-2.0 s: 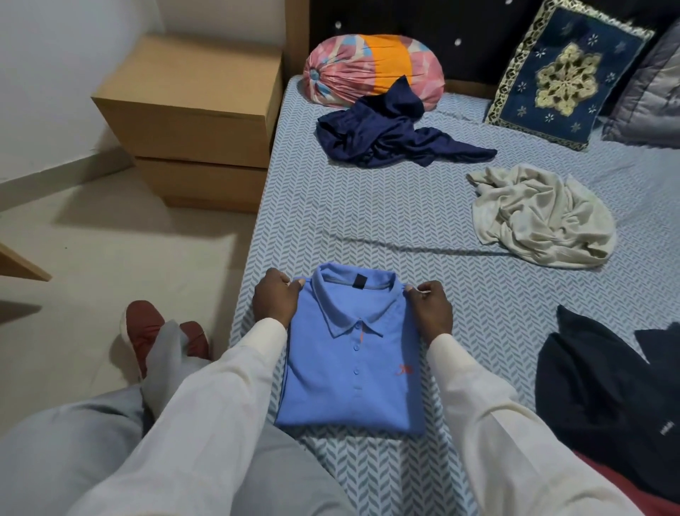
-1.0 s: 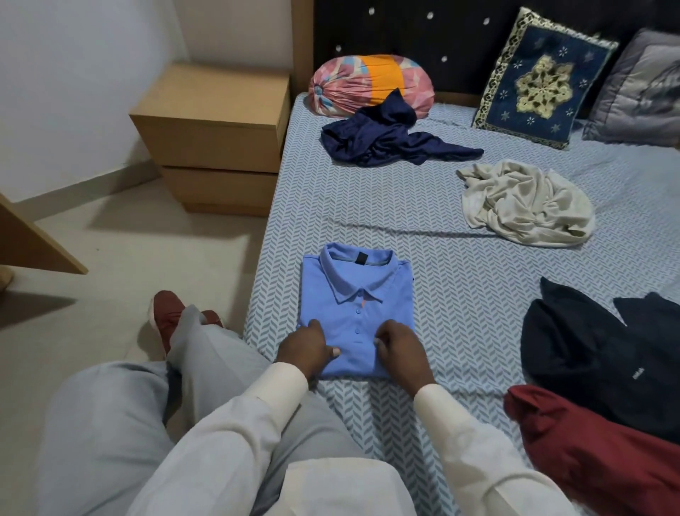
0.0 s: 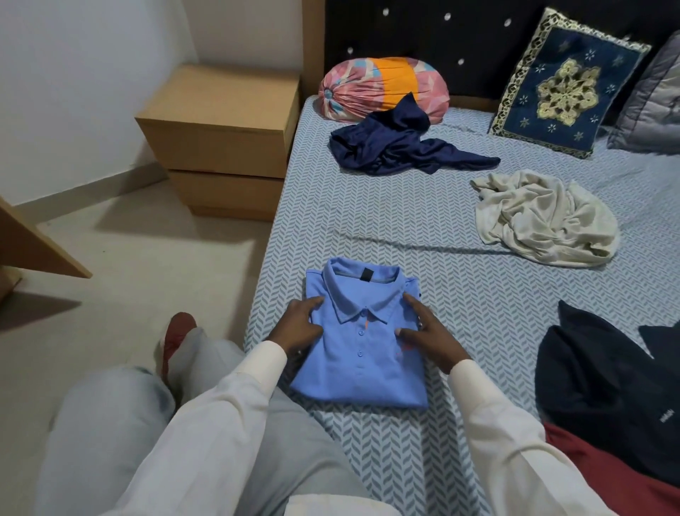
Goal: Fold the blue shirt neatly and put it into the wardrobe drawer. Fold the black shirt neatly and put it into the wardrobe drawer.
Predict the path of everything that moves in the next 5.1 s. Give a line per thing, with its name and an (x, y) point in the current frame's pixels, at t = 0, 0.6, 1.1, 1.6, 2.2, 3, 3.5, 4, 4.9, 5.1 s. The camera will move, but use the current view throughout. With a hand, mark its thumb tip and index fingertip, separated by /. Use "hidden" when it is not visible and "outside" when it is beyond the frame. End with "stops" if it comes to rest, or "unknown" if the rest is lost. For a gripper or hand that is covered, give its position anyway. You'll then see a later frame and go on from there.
blue polo shirt: (361, 336) (298, 295) outside hidden hidden outside outside hidden hidden hidden
left hand: (318, 329)/(321, 296) (282, 304)/(282, 262) outside outside unknown
right hand: (394, 330)/(404, 294) (352, 299)/(355, 251) (133, 224)/(132, 145) outside unknown

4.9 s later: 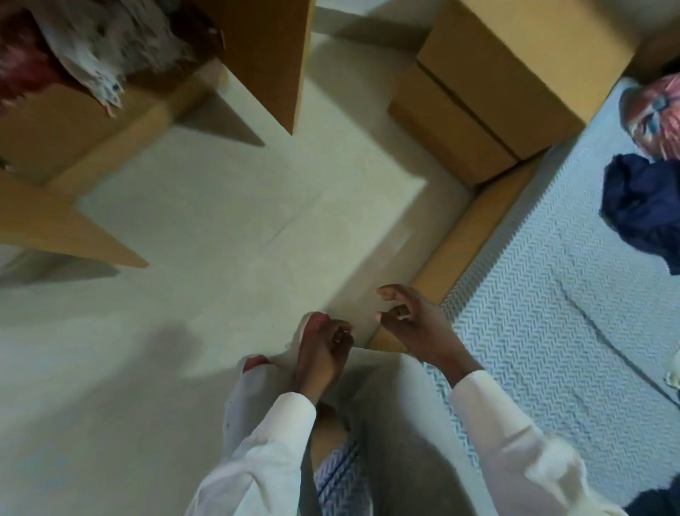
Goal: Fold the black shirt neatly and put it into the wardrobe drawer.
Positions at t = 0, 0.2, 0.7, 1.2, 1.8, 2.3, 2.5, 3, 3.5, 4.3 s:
black shirt: (657, 502) (657, 502) (657, 502) (657, 502) outside (592, 411) (551, 313) (564, 357) (549, 356) (557, 390)
left hand: (351, 337)/(354, 328) (354, 301)/(360, 297) (489, 375)/(493, 362) (551, 513)/(560, 492) (540, 500)/(558, 486) outside/(580, 446) (627, 430)/(599, 389) (580, 405)/(577, 354) (527, 388)/(539, 363) (544, 429)/(557, 417)
right hand: (378, 316)/(378, 292) (385, 304)/(387, 283) (534, 435)/(539, 418) outside outside outside outside outside (620, 426)/(672, 434) outside

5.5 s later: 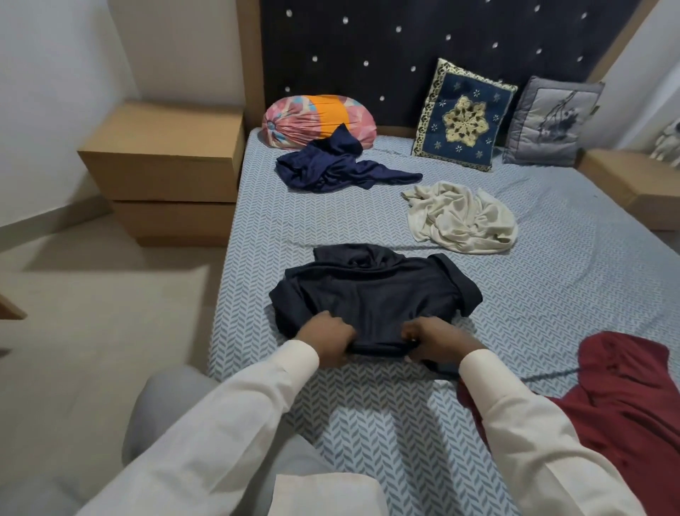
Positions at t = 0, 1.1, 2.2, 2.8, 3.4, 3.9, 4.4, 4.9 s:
black shirt: (374, 300) (380, 319) (369, 312) (369, 324) (369, 315) (368, 321) (366, 338) (371, 324)
left hand: (346, 351)/(343, 343) (253, 363)/(274, 347) (231, 320)/(235, 318) (218, 316)/(215, 297) (246, 367)/(250, 327) (228, 344)/(223, 332) (231, 345)/(232, 339) (226, 344)/(225, 342)
right hand: (414, 358)/(412, 347) (303, 377)/(302, 349) (367, 368)/(362, 347) (439, 381)/(439, 382) (459, 337)/(455, 320) (468, 387)/(472, 382) (424, 417)/(441, 406) (418, 375)/(420, 371)

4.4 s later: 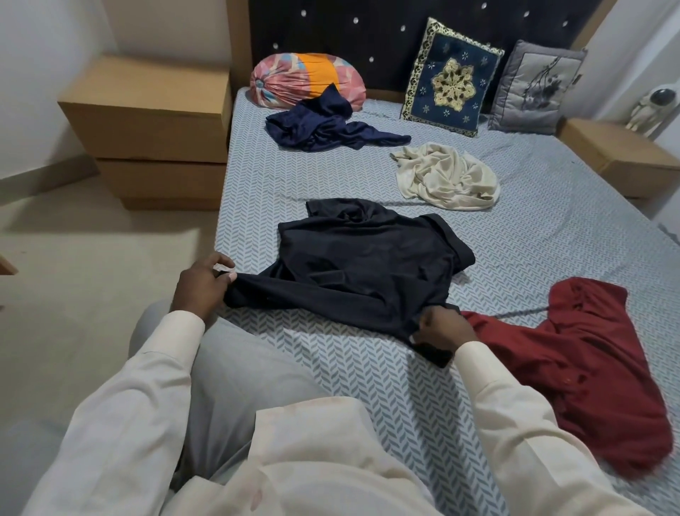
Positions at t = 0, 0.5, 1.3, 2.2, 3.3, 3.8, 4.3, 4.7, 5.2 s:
black shirt: (359, 271) (364, 258) (353, 244) (342, 139) (342, 244) (348, 252) (347, 248) (345, 250) (350, 249)
left hand: (233, 276)/(234, 270) (229, 273)/(228, 272) (248, 230)/(256, 234) (227, 156)/(236, 145) (225, 314)/(230, 308) (297, 298)/(292, 285) (327, 284)/(323, 247) (341, 271)/(339, 226) (337, 275)/(342, 226)
right hand: (410, 342)/(426, 333) (406, 306)/(407, 304) (410, 245)/(413, 248) (417, 158)/(410, 146) (461, 310)/(457, 289) (460, 304)/(461, 298) (454, 305)/(468, 304) (458, 248)/(458, 254) (477, 231)/(481, 232)

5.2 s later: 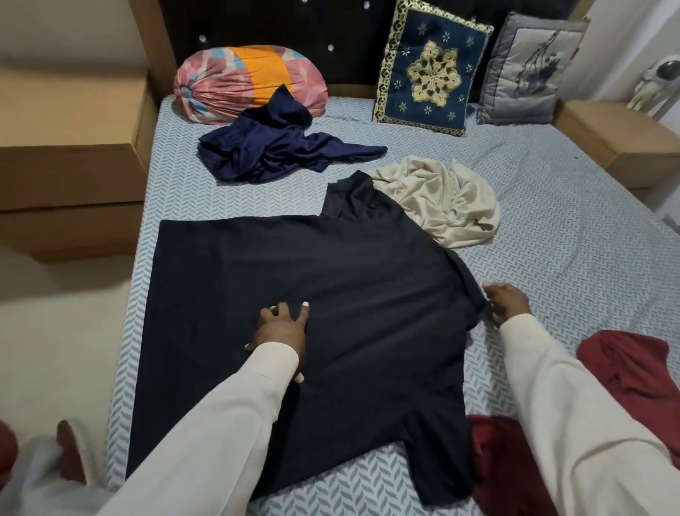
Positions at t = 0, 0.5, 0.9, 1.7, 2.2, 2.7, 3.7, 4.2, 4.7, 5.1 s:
black shirt: (317, 330) (313, 338) (312, 347) (314, 386) (315, 378) (315, 368) (313, 300) (316, 303) (308, 294) (309, 293)
left hand: (300, 379)/(303, 300) (301, 377)/(298, 313) (280, 439)/(282, 404) (170, 513)/(202, 457) (171, 503)/(196, 465) (167, 515)/(184, 487) (153, 338)/(142, 344) (299, 390)/(297, 351) (307, 391)/(301, 339) (307, 391)/(301, 339)
right hand: (481, 286)/(487, 290) (443, 348)/(437, 349) (449, 408)/(437, 393) (538, 449)/(567, 451) (433, 483)/(430, 449) (420, 463)/(408, 438) (364, 308)/(365, 308) (371, 402)/(390, 376) (471, 217)/(469, 209) (458, 326)/(462, 324)

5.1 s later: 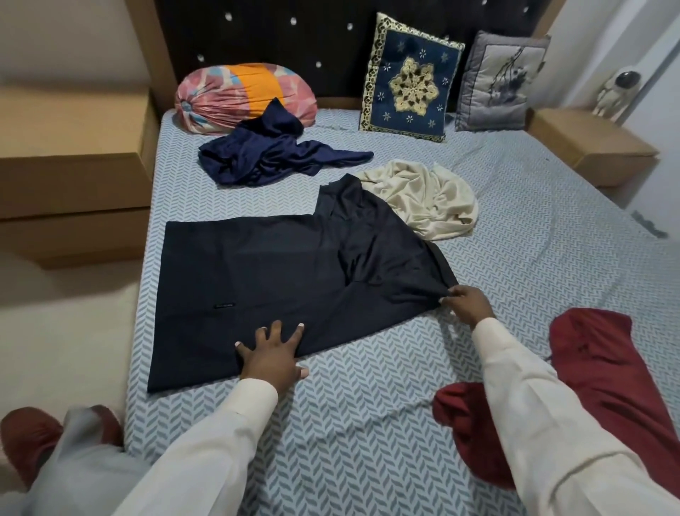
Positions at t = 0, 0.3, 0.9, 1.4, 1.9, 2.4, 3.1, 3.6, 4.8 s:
black shirt: (306, 280) (308, 283) (293, 281) (296, 279) (305, 280) (302, 286) (308, 289) (315, 291) (301, 301)
left hand: (307, 365)/(301, 320) (308, 365)/(300, 322) (230, 337)/(217, 316) (228, 319)/(215, 297) (203, 261)/(206, 239) (183, 231)/(183, 219) (165, 295)/(177, 290) (230, 308)/(230, 275) (285, 323)/(268, 285)
right hand: (442, 306)/(445, 303) (455, 306)/(456, 298) (350, 323)/(367, 284) (346, 322)/(362, 291) (317, 220)/(311, 207) (319, 219)/(321, 215) (344, 267)/(344, 260) (317, 260)/(328, 242) (395, 232)/(402, 228)

